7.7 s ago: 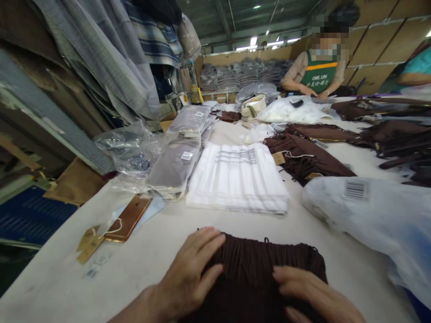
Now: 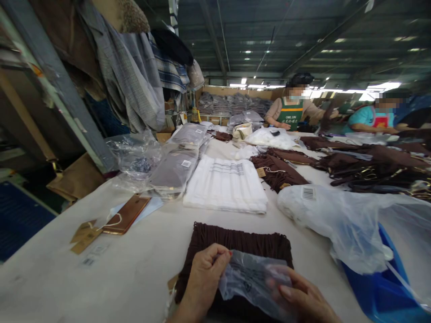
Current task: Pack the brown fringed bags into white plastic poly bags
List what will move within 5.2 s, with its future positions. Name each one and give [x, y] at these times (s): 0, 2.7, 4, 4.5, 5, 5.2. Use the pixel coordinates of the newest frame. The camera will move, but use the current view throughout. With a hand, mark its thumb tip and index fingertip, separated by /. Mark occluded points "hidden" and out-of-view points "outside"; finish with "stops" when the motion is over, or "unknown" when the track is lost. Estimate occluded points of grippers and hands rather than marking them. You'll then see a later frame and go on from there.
small plastic-wrapped strap packet: [255, 280] [236, 251] [232, 249] stops
left hand: [230, 252]/[230, 264] [119, 283]/[101, 304] unknown
right hand: [280, 283]/[267, 272] [245, 262]/[238, 246] [243, 264]/[241, 240] [244, 265]/[240, 242] [244, 267]/[240, 242] [246, 268]/[240, 243]

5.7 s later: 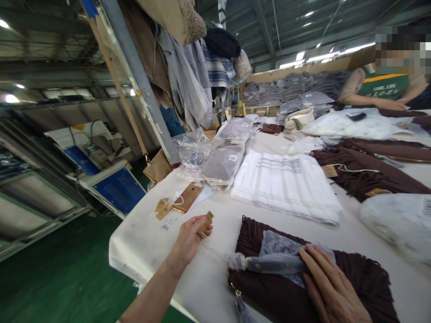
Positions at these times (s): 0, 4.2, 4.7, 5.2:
white translucent poly bag: [286, 184] [286, 184] [286, 184] [280, 174]
left hand: [207, 217]/[207, 219] [294, 290]/[315, 254] [266, 206]/[270, 197] [264, 201]/[268, 190]

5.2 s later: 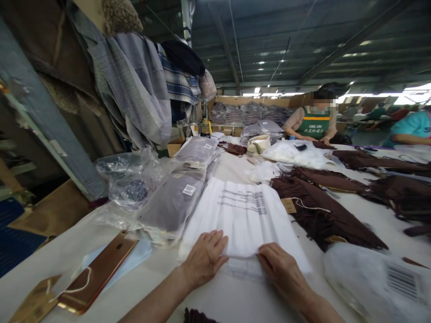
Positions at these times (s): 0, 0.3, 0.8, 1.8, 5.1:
brown fringed bag: [201, 318] [201, 318] [201, 318] [201, 318] outside
white translucent poly bag: [241, 220] [240, 224] [243, 225] [254, 244] [260, 321]
left hand: [223, 257]/[227, 239] [236, 254]/[234, 239] [249, 250]/[242, 246] [192, 248]/[193, 243] outside
right hand: [261, 253]/[259, 260] [258, 244]/[265, 255] [262, 253]/[264, 258] [343, 308]/[339, 298] unknown

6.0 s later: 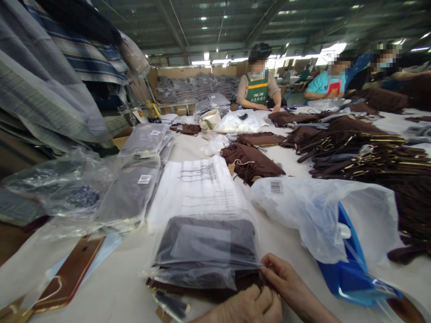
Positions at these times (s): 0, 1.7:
brown fringed bag: [207, 265] [206, 252]
white translucent poly bag: [207, 238] [206, 228]
left hand: [280, 319]/[275, 303] [136, 274]/[141, 276]

